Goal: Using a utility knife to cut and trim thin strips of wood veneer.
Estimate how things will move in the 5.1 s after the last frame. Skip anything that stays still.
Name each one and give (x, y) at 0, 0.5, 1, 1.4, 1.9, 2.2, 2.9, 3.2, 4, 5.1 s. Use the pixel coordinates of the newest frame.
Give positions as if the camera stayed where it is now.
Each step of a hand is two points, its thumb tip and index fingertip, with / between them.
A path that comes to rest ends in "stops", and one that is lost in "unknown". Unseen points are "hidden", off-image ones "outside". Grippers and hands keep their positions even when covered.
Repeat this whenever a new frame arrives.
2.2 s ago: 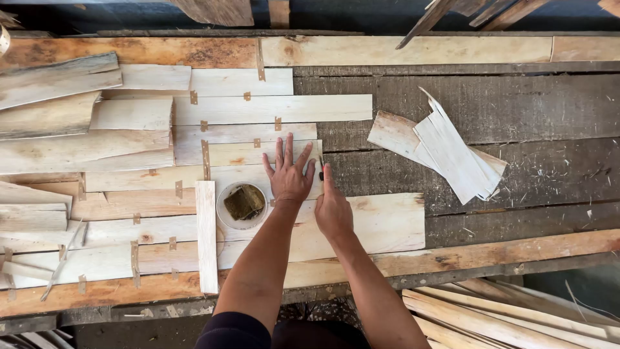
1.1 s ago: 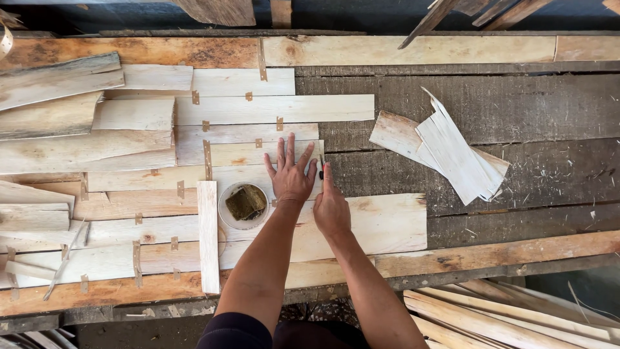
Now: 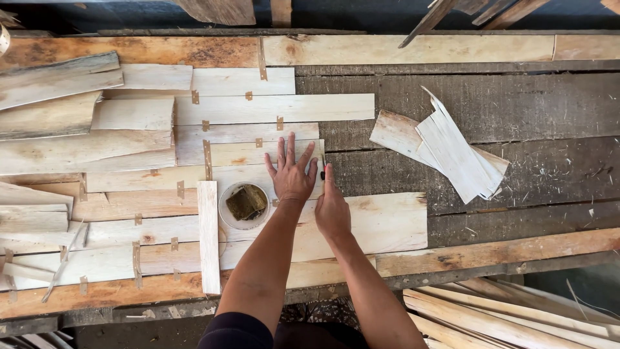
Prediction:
red utility knife: (324, 174) (322, 173) (322, 172) (319, 176) (322, 176) (320, 175) (319, 177) (321, 179) (346, 167) (350, 189)
right hand: (323, 194)/(332, 164) (321, 193)/(332, 163) (321, 190)/(331, 162) (319, 197)/(329, 166) (321, 196)/(330, 167) (320, 195)/(330, 165) (318, 197)/(328, 167) (322, 202)/(329, 170) (340, 171)/(352, 156) (313, 151)/(316, 146)

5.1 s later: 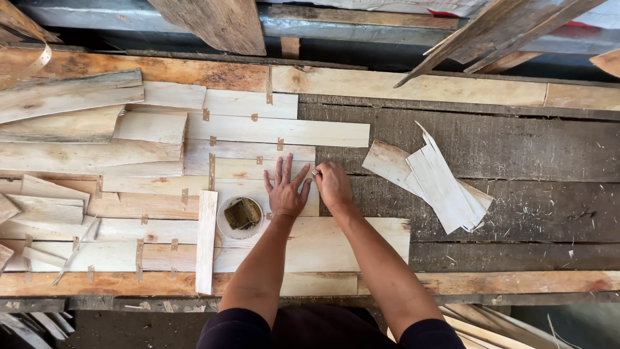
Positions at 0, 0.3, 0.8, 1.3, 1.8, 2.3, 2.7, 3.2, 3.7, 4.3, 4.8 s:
red utility knife: (345, 216) (345, 222) (345, 222) (345, 222) (345, 222) (347, 190) (346, 207) stops
left hand: (310, 180)/(309, 165) (309, 181)/(308, 166) (310, 183)/(309, 167) (308, 187)/(309, 167) (308, 192)/(310, 167) (300, 192)/(310, 175) (298, 198)/(305, 177) (294, 197)/(305, 177) stops
right hand: (315, 176)/(319, 171) (315, 175)/(318, 172) (330, 173)/(330, 172) (332, 177)/(330, 170) (331, 178)/(330, 176) (337, 195)/(347, 181) (315, 192)/(321, 180) (310, 183)/(316, 179) (305, 182)/(316, 176) (309, 182)/(315, 173) (318, 187)/(323, 177)

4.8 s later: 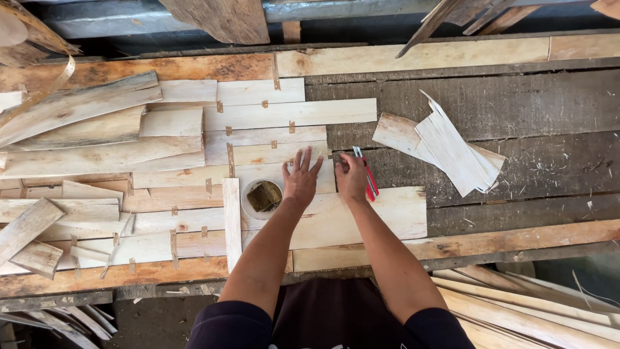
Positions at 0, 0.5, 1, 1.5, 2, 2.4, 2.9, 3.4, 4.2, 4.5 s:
right hand: (336, 164)/(341, 154) (325, 164)/(326, 146) (329, 156)/(329, 151) (336, 155)/(338, 152) (338, 152)/(339, 150) (343, 153)/(341, 149) (341, 156)/(344, 154) (345, 153)/(345, 153) (341, 154)/(337, 153) (341, 157)/(338, 152)

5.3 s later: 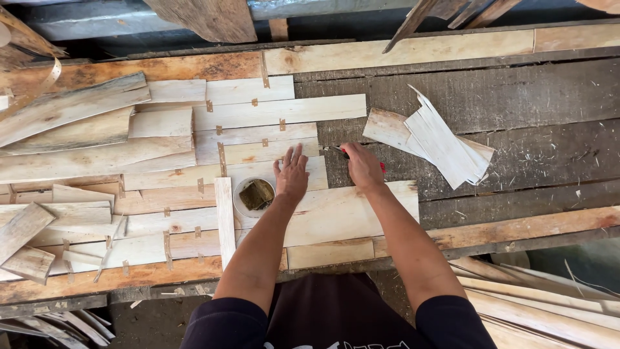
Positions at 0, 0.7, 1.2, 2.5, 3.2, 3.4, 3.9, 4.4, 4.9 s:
red utility knife: (362, 160) (365, 149) (343, 152) (334, 155) (338, 156) (337, 155) (332, 154) (321, 155) (318, 155)
left hand: (306, 173)/(305, 159) (307, 173)/(306, 158) (306, 171)/(310, 153) (299, 175)/(314, 147) stops
right hand: (350, 159)/(343, 148) (350, 153)/(341, 144) (346, 161)/(343, 143) (341, 166)/(338, 148) (343, 167)/(344, 150) (343, 168)/(343, 149) (338, 168)/(338, 146) (324, 171)/(332, 146) (324, 171)/(331, 145)

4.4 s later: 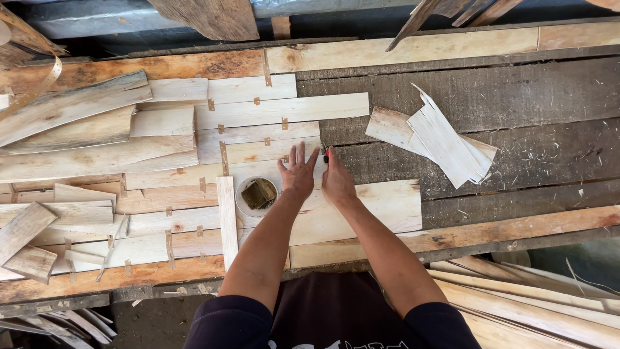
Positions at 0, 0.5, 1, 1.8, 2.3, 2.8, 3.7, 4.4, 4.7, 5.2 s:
red utility knife: (326, 156) (321, 156) (317, 157) (329, 160) (338, 144) (328, 136) stops
right hand: (327, 171)/(335, 146) (327, 171)/(334, 145) (328, 168)/(334, 144) (336, 171)/(339, 161) (340, 159)/(343, 149) (319, 155)/(327, 147) (320, 145)/(326, 149) (332, 148)/(333, 147) stops

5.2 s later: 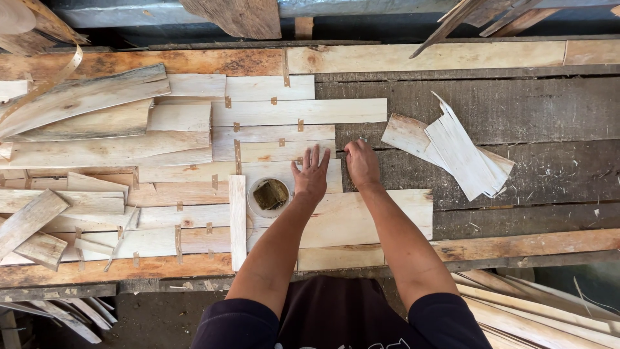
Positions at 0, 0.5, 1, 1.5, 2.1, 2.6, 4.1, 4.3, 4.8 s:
red utility knife: (366, 161) (366, 161) (364, 167) (347, 170) (348, 165) (345, 167) (353, 218) (353, 218) (356, 225)
left hand: (315, 176)/(327, 148) (313, 177)/(327, 149) (317, 174)/(327, 148) (317, 174)/(327, 147) (310, 174)/(327, 147) (313, 175)/(326, 147) (323, 232)/(323, 210) (322, 236)/(322, 212) (336, 226)/(331, 204)
right hand: (349, 153)/(347, 150) (335, 157)/(336, 154) (360, 170)/(370, 152) (340, 171)/(348, 163) (344, 169)/(352, 161) (344, 170)/(349, 166) (355, 223)/(362, 209) (354, 225)/(360, 212) (368, 219)/(368, 208)

